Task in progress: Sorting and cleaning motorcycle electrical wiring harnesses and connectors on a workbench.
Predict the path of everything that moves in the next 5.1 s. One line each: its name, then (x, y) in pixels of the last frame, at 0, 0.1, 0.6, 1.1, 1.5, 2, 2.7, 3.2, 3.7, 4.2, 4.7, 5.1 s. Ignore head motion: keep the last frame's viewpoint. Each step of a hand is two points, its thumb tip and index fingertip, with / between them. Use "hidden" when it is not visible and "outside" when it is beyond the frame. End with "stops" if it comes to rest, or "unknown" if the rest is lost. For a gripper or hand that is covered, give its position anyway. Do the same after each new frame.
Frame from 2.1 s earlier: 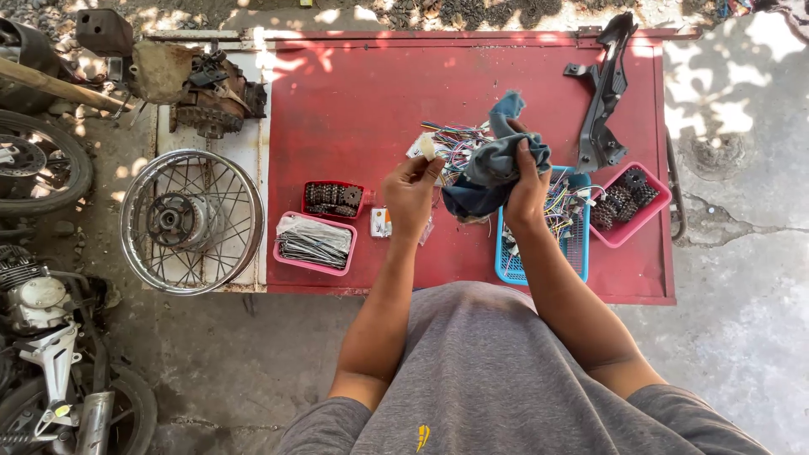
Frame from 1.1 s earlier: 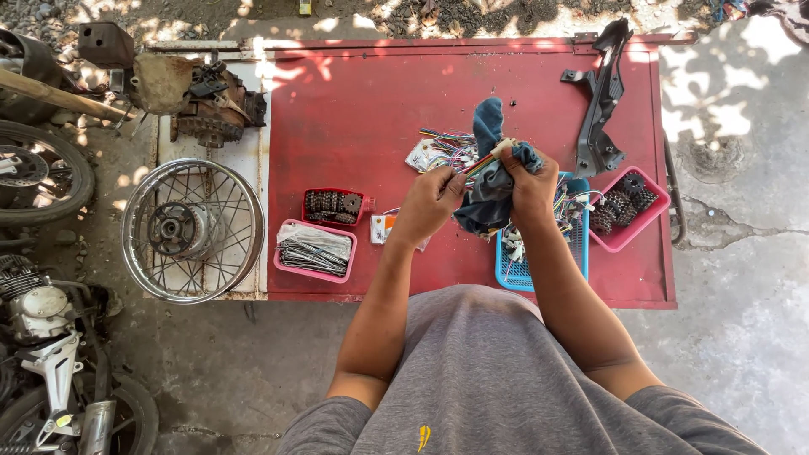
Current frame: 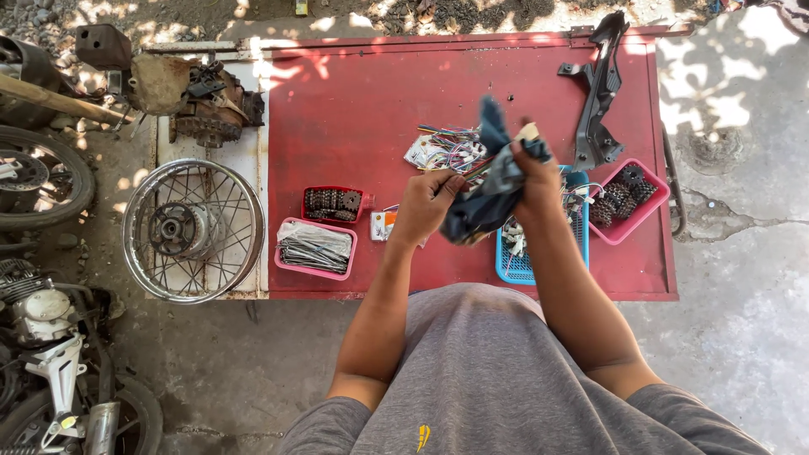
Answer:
blue-grey cleaning rag: (490, 181) (497, 177) (507, 174) (480, 205) (465, 218) (478, 208) (504, 180) (481, 200) (472, 200) (471, 198) (462, 214) (464, 195)
multicolored wire harness with white connector: (480, 168) (483, 167) (487, 171) (468, 173) (425, 178) (461, 167) (429, 161) (474, 170) (457, 173) (456, 172) (430, 173) (437, 166)
left hand: (462, 178)/(465, 185) (466, 179)/(468, 185) (470, 180)/(470, 190) (474, 173)/(470, 169) (403, 148)/(417, 156) (463, 166)/(469, 166) (412, 145)/(417, 144) (477, 188)/(483, 167) (460, 164)/(467, 162) (459, 162)/(463, 172) (415, 152)/(420, 149) (433, 156)/(438, 155)
right hand: (515, 146)/(522, 122) (518, 145)/(526, 120) (517, 152)/(528, 129) (465, 199)/(486, 143) (449, 217)/(454, 171) (461, 196)/(468, 173) (549, 144)/(530, 133) (484, 177)/(480, 171) (463, 186)/(470, 188) (461, 179)/(469, 183) (449, 198)/(462, 201) (456, 173)/(456, 167)

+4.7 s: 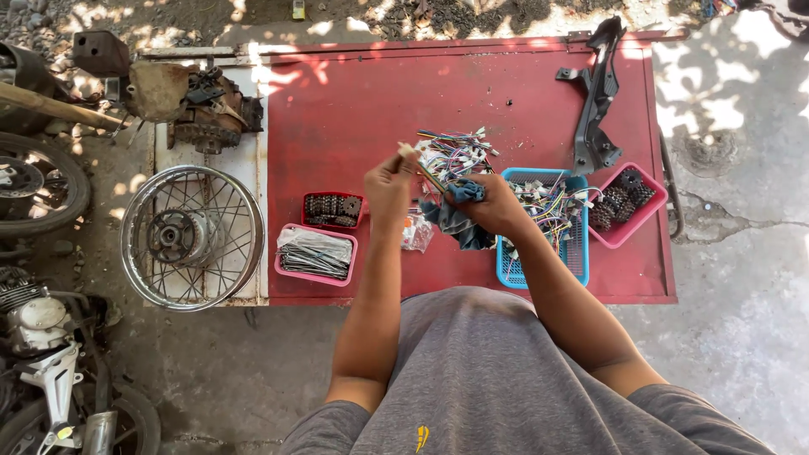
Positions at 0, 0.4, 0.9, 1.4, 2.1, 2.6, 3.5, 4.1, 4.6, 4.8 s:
blue-grey cleaning rag: (460, 215) (462, 196) (497, 154) (457, 208) (465, 211) (500, 166) (490, 213) (576, 228) (580, 227) (544, 225)
multicolored wire harness with white connector: (427, 174) (434, 167) (439, 173) (416, 177) (401, 183) (468, 187) (471, 194) (516, 214) (494, 217) (494, 217)
left hand: (413, 153)/(417, 150) (430, 157)/(435, 156) (442, 172)/(443, 166) (397, 159)/(404, 155) (376, 155)/(381, 152) (470, 183)/(468, 178) (478, 182)/(479, 178) (503, 194)/(504, 195) (508, 225)/(492, 241) (492, 221)/(483, 231)
right hand: (447, 199)/(460, 202) (453, 174)/(453, 168) (482, 164)/(492, 139) (452, 206)/(454, 172) (459, 199)/(467, 184) (527, 150)/(507, 140) (483, 198)/(490, 207) (569, 214)/(574, 216) (579, 214)/(588, 217) (540, 215)/(551, 217)

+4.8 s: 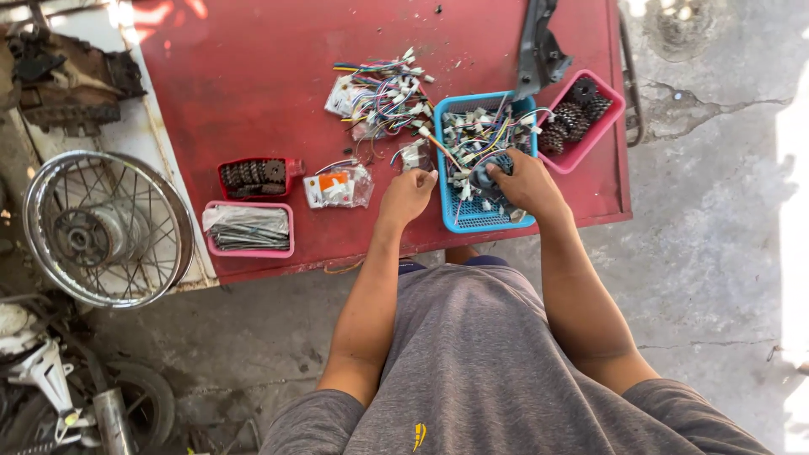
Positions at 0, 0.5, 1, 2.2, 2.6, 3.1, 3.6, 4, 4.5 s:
blue-grey cleaning rag: (494, 177) (422, 186) (424, 186) (438, 171) (422, 193) (405, 191) (389, 177) (385, 125) (390, 132)
thin-wired harness with cream connector: hidden hidden hidden hidden hidden (390, 148) (376, 147) (378, 107) (383, 94)
left hand: (437, 173)/(430, 182) (418, 172)/(426, 174) (414, 174)/(417, 176) (429, 161)/(424, 164) (406, 170)/(409, 172) (375, 164)/(366, 155) (369, 169)/(370, 170) (357, 131)/(357, 129) (380, 130)/(377, 118)
right hand: (489, 167)/(503, 164) (420, 174)/(419, 167) (434, 149)/(438, 140) (441, 147)/(444, 146) (428, 178)/(421, 177) (410, 167)/(405, 167) (401, 163)/(393, 158) (413, 119)/(398, 114) (390, 101)/(387, 103)

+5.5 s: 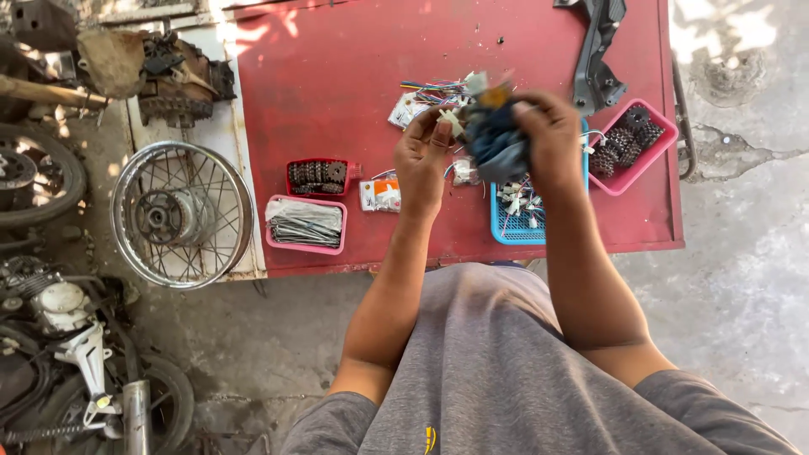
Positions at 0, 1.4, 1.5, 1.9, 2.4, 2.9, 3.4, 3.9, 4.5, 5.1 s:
blue-grey cleaning rag: (496, 136) (477, 124) (467, 129) (459, 143) (470, 132) (458, 147) (453, 158) (443, 164) (549, 132) (469, 155)
thin-wired harness with cream connector: (450, 131) (409, 111) (422, 111) (435, 113) (401, 94) (445, 104) (442, 119) (405, 106) (301, 99) (451, 107)
left hand: (444, 121)/(447, 106) (386, 93)/(388, 80) (408, 95)/(409, 80) (424, 94)/(426, 80) (372, 74)/(374, 58) (440, 91)/(441, 70) (433, 97)/(450, 99) (385, 78)/(404, 76) (284, 87)/(296, 76) (438, 83)/(469, 89)
right hand: (531, 99)/(520, 93) (477, 104)/(476, 95) (460, 104)/(458, 93) (449, 116)/(447, 105) (473, 94)/(471, 98) (446, 116)/(448, 102) (437, 124)/(443, 123) (427, 145)/(434, 145) (567, 91)/(560, 102) (461, 115)/(458, 117)

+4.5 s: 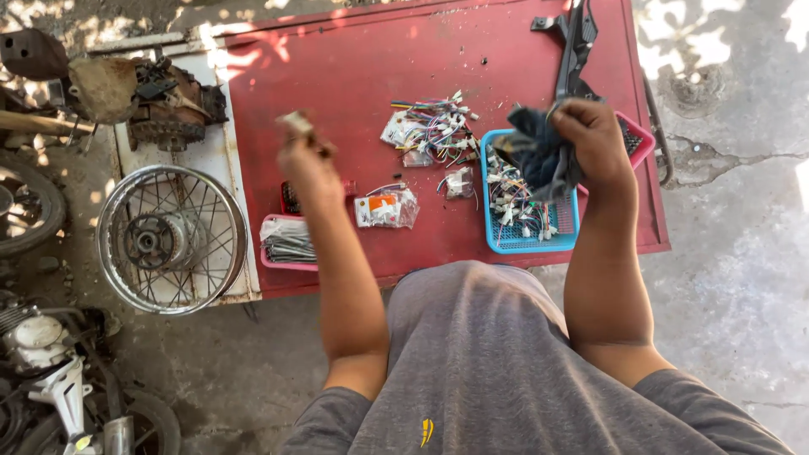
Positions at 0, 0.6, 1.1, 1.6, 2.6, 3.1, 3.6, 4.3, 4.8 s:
blue-grey cleaning rag: (540, 152) (470, 176) (473, 182) (505, 202) (460, 188) (445, 187) (419, 189) (450, 205) (414, 185)
thin-wired harness with cream connector: (307, 134) (449, 134) (456, 145) (394, 152) (436, 149) (427, 146) (352, 147) (346, 173) (398, 142)
left hand: (291, 124)/(303, 113) (438, 113)/(465, 117) (445, 123)/(468, 130) (353, 119)/(376, 118) (413, 134)/(442, 134) (429, 135)/(441, 134) (305, 119)/(332, 111) (306, 128)/(337, 122) (380, 125)/(409, 123)
right hand: (553, 115)/(547, 125) (460, 139)/(457, 142) (465, 149)/(463, 153) (503, 178)/(506, 182) (443, 158)/(442, 159) (431, 158)/(434, 149) (404, 187)/(406, 176) (423, 184)/(426, 179) (402, 147)/(405, 147)

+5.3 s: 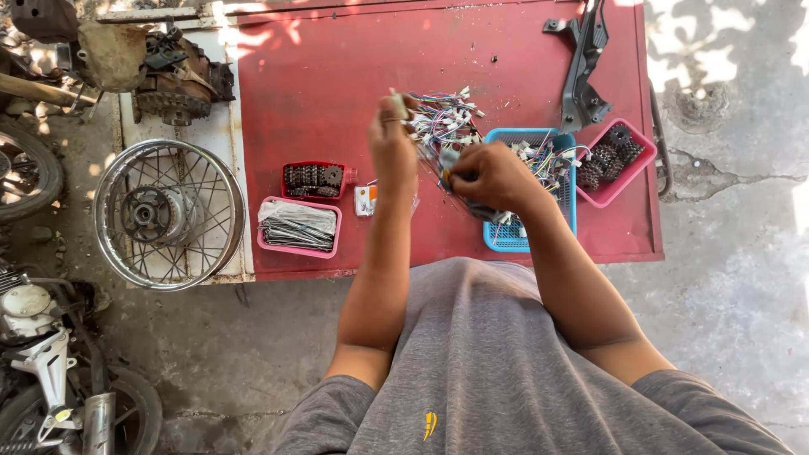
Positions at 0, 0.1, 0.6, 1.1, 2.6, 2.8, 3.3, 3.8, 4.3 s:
blue-grey cleaning rag: (463, 183) (494, 201) (512, 179) (467, 175) (463, 161) (457, 163) (487, 201) (481, 107) (479, 136)
thin-wired harness with cream connector: (418, 139) (414, 141) (443, 141) (466, 158) (454, 124) (442, 125) (398, 131) (448, 171) (460, 181)
left hand: (388, 99)/(418, 107) (373, 97)/(405, 101) (440, 129)/(456, 109) (473, 166)/(487, 154) (446, 119)/(466, 114) (435, 113)/(457, 116) (360, 92)/(380, 84) (466, 129)/(475, 133) (482, 157)/(487, 168)
right hand: (456, 182)/(452, 175) (468, 189)/(464, 181) (499, 149)/(499, 142) (458, 154)/(463, 149) (464, 127)/(456, 124) (453, 137)/(454, 146) (473, 176)/(472, 183) (505, 107)/(521, 76) (504, 117)/(499, 132)

